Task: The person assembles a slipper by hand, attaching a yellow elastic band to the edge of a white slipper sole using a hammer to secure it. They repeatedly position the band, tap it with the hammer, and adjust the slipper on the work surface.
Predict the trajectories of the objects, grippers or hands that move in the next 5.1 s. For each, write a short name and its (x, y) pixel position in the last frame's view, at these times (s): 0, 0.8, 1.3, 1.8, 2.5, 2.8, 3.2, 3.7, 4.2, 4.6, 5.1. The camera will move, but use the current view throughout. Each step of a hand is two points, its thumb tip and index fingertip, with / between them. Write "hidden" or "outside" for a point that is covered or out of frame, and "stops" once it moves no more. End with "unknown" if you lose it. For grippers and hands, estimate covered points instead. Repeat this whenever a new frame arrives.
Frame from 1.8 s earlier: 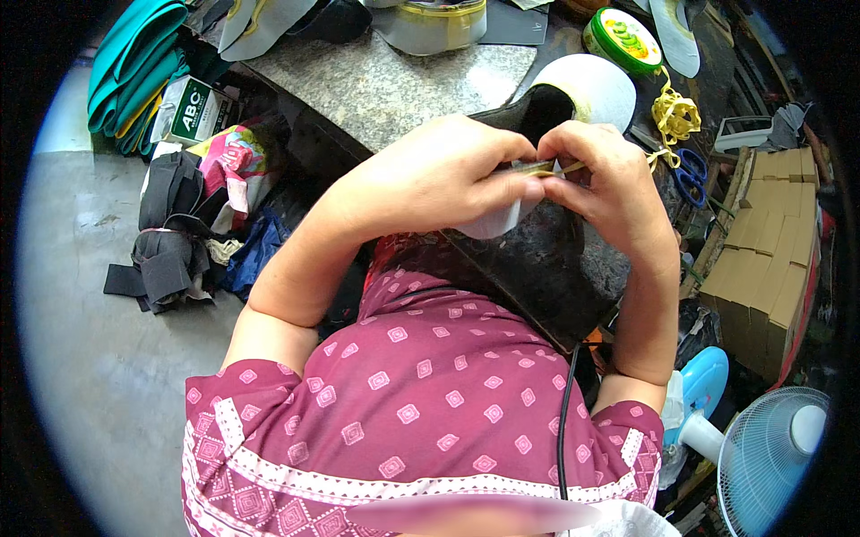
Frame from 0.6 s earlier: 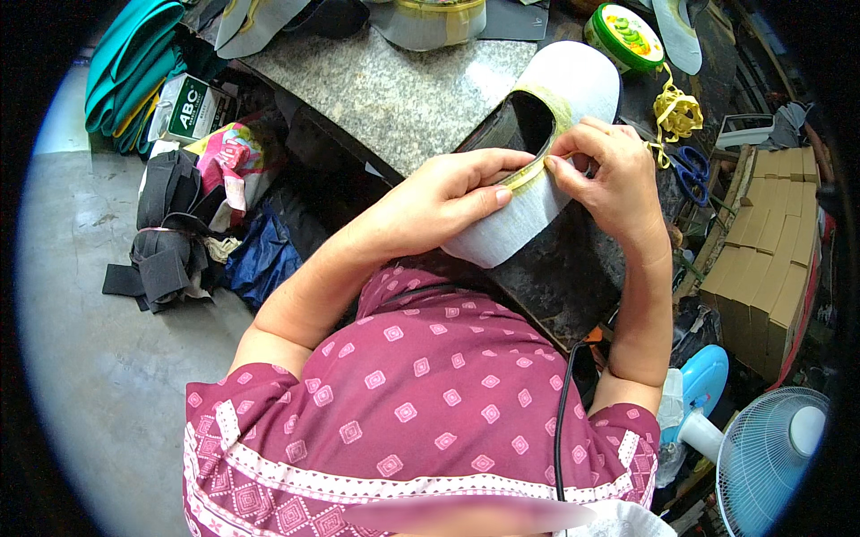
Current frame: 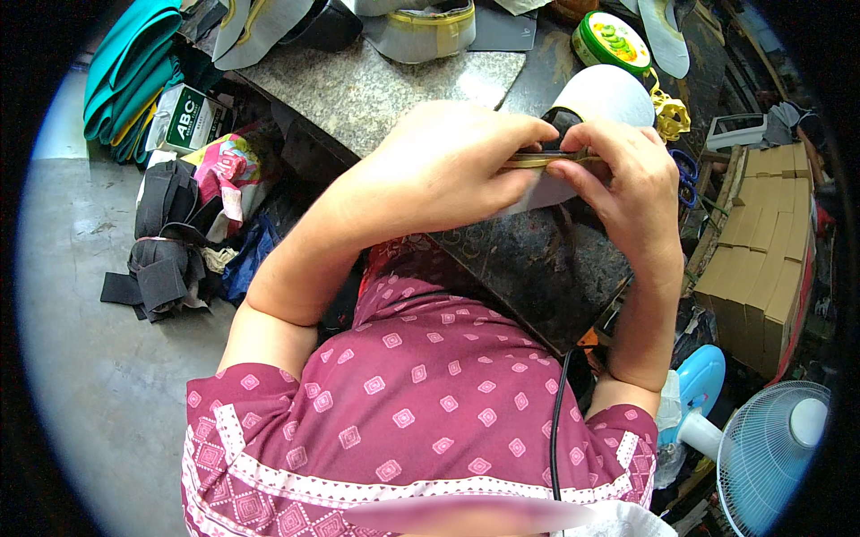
white slipper upper with black lining: (571, 134) (557, 128) (561, 131) (562, 137) (549, 149) (534, 159) (516, 158) (516, 161) (521, 175) (515, 190) (484, 165)
yellow elastic band: (668, 118) (668, 115) (670, 118) (672, 117) (667, 122) (663, 125) (660, 125) (661, 126) (655, 132) (667, 124) (665, 126)
left hand: (521, 165)/(536, 139) (537, 167)/(544, 155) (546, 161)/(537, 152) (541, 175)/(539, 153) (530, 166)/(548, 147) (510, 180)/(531, 157) (506, 203)/(521, 186) (511, 208)/(521, 193) (507, 211)/(510, 196) (488, 224)/(491, 212) (442, 186)/(451, 172)
right hand: (557, 167)/(574, 140) (585, 147)/(589, 139) (576, 150)/(588, 144) (584, 160)/(592, 154) (584, 191)/(601, 186) (586, 193)/(592, 196) (569, 214)/(575, 217) (579, 187)/(586, 187) (566, 265)/(577, 248) (652, 193)/(662, 185) (679, 119)/(680, 96)

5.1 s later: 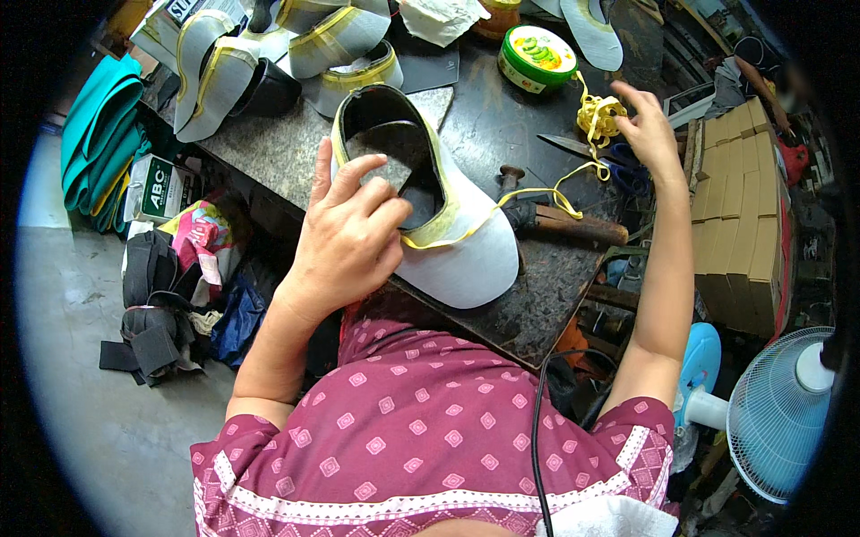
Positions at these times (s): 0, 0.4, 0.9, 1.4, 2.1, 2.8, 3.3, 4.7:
yellow elastic band: (599, 124) (607, 104) (608, 127) (619, 145) (614, 135) (594, 98) (594, 128) (573, 152)
left hand: (390, 231)/(395, 217) (519, 132)/(514, 111) (583, 134)/(563, 128) (528, 77)/(557, 73) (587, 104)/(592, 91) (562, 58)/(566, 53) (545, 29)/(544, 25) (568, 113)/(545, 132)
right hand: (620, 112)/(616, 89) (623, 94)/(625, 88) (611, 93)/(608, 93) (643, 132)/(639, 129) (644, 132)/(642, 118) (634, 120)/(623, 130) (623, 354)/(618, 344) (586, 191)/(589, 181)

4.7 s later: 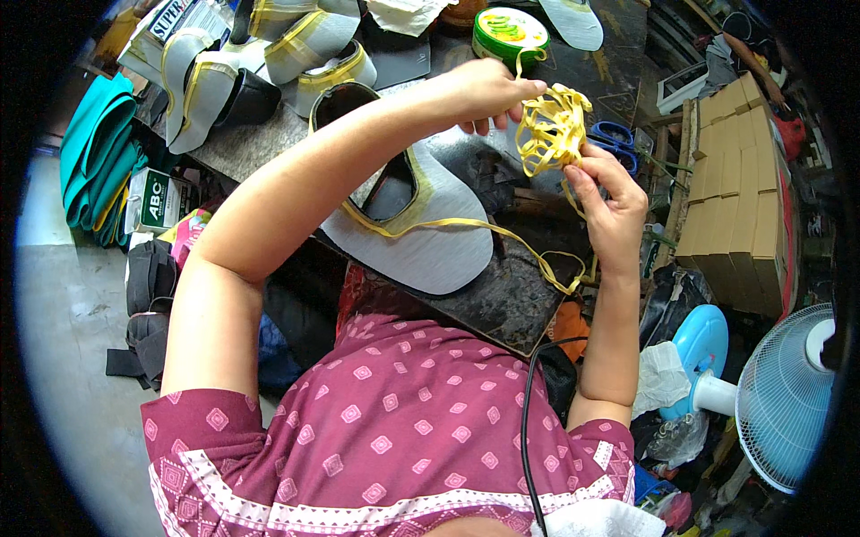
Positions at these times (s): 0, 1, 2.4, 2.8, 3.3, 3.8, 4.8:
white slipper upper with black lining: (410, 199) (410, 199) (410, 199) (410, 199) (410, 199) (410, 199) (431, 179)
yellow elastic band: (551, 132) (532, 67) (625, 111) (631, 103) (580, 121) (598, 109) (561, 122)
round green tub: (509, 39) (509, 39) (509, 39) (509, 39) (509, 39) (536, 40) (522, 45)
left hand: (543, 93)/(523, 115) (512, 21)/(511, 31) (472, 6)/(484, 14) (497, 8)/(500, 17) (475, 48)/(476, 40) (510, 54)/(507, 42) (420, 216)/(431, 192)
right hand: (566, 170)/(569, 160) (654, 194)/(657, 178) (711, 196)/(703, 214) (714, 200)/(704, 205) (598, 130)/(616, 137) (496, 184)/(495, 164) (441, 204)/(469, 220)

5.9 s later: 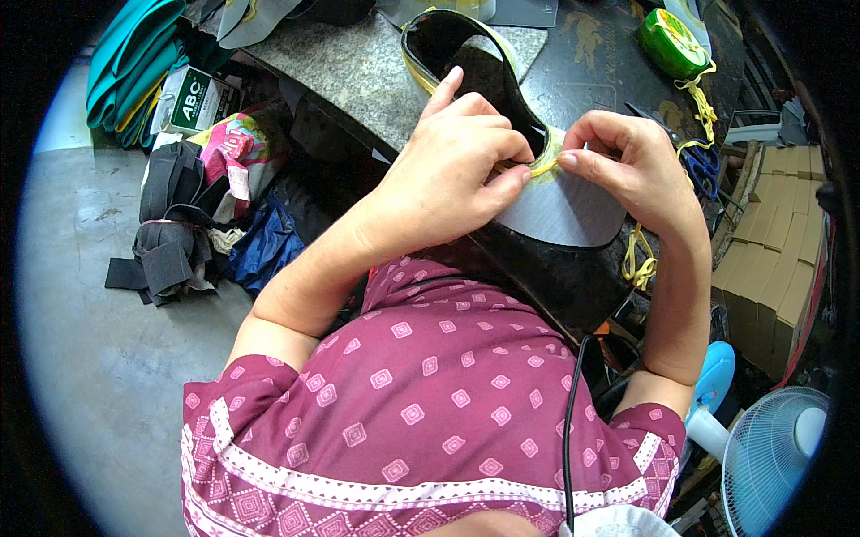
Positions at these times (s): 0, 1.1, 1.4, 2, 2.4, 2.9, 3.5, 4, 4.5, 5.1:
white slipper upper with black lining: (531, 141) (522, 157) (521, 156) (557, 168) (517, 188) (518, 194) (530, 201) (524, 208) (538, 188) (541, 193)
yellow elastic band: (696, 134) (681, 153) (680, 157) (693, 135) (675, 157) (678, 160) (683, 159) (684, 160) (677, 148) (692, 131)
left hand: (522, 177)/(520, 164) (531, 189)/(518, 172) (533, 193)/(521, 173) (553, 190)/(555, 169) (501, 188)/(504, 161) (520, 194)/(524, 171) (532, 201)/(526, 184) (552, 210)/(534, 187) (527, 199)/(522, 174) (538, 203)/(536, 197)
right hand: (565, 160)/(576, 157) (555, 167)/(559, 169) (558, 172)/(563, 173) (580, 189)/(592, 185) (551, 183)/(554, 183) (556, 180)/(560, 180) (568, 189)/(573, 184) (567, 191)/(577, 188) (589, 184)/(588, 181) (587, 166)/(588, 150)

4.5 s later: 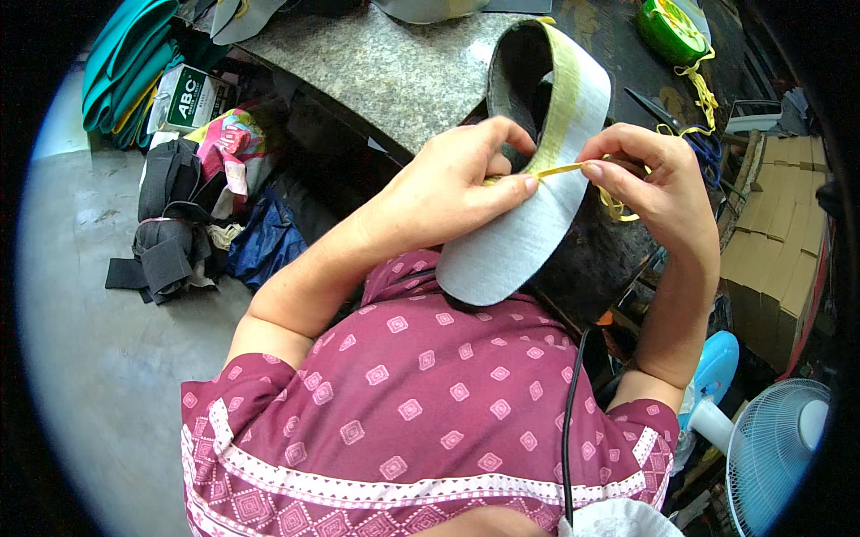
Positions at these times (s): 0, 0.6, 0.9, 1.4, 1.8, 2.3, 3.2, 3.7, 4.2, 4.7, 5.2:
white slipper upper with black lining: (537, 175) (540, 179) (539, 180) (538, 185) (528, 184) (532, 190) (555, 199) (553, 196) (551, 196) (521, 209) (521, 214)
yellow elastic band: (679, 132) (693, 114) (696, 113) (698, 112) (702, 114) (702, 106) (664, 130) (668, 125) (702, 101) (707, 108) (708, 106)
left hand: (527, 185)/(521, 160) (538, 188)/(535, 183) (550, 182)/(540, 179) (546, 191)/(531, 186) (548, 167)/(546, 121) (539, 172)/(557, 147) (553, 194)/(584, 141) (552, 196)/(582, 135) (555, 197)/(584, 142) (556, 181)/(540, 173) (549, 180)/(566, 144)
right hand: (590, 169)/(588, 166) (587, 150)/(588, 134) (588, 148)/(590, 131) (569, 162)/(574, 116) (577, 159)/(569, 120) (592, 191)/(613, 168) (628, 137)/(646, 123) (621, 126)/(628, 117) (615, 125)/(625, 114) (595, 186)/(617, 170) (602, 150)/(610, 136)

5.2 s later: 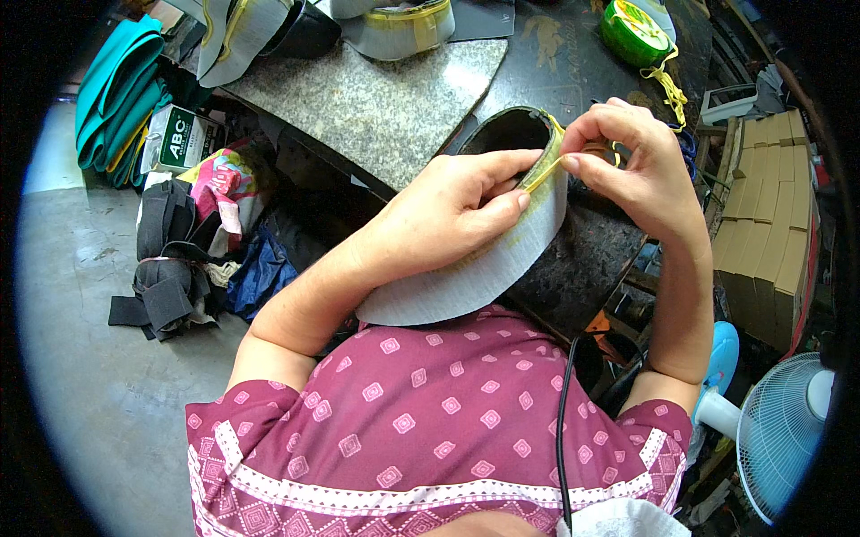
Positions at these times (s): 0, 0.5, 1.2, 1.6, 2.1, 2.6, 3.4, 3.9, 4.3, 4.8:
white slipper upper with black lining: (497, 235) (492, 236) (486, 226) (487, 227) (485, 227) (478, 229) (483, 235) (468, 193) (448, 193) (451, 193)
yellow elastic band: (668, 105) (666, 104) (667, 103) (666, 105) (660, 110) (642, 136) (641, 139) (617, 137) (596, 128) (597, 131)
blue-handled scissors: (679, 148) (679, 148) (679, 148) (679, 148) (679, 148) (679, 148) (679, 148) (659, 140) (673, 173) (621, 243)
left hand: (521, 200)/(535, 163) (522, 198)/(534, 163) (519, 177)/(525, 137) (523, 176)/(526, 136) (521, 177)/(527, 136) (514, 177)/(515, 137) (520, 184)/(512, 173) (473, 141)/(475, 143) (473, 120)/(476, 134) (477, 120)/(476, 137)
right hand: (568, 165)/(576, 151) (550, 157)/(561, 147) (544, 157)/(554, 140) (554, 147)/(557, 135) (551, 154)/(552, 138) (554, 173)/(534, 141) (542, 165)/(559, 159) (687, 161)/(688, 140) (697, 212)/(697, 186) (615, 300)/(647, 249)

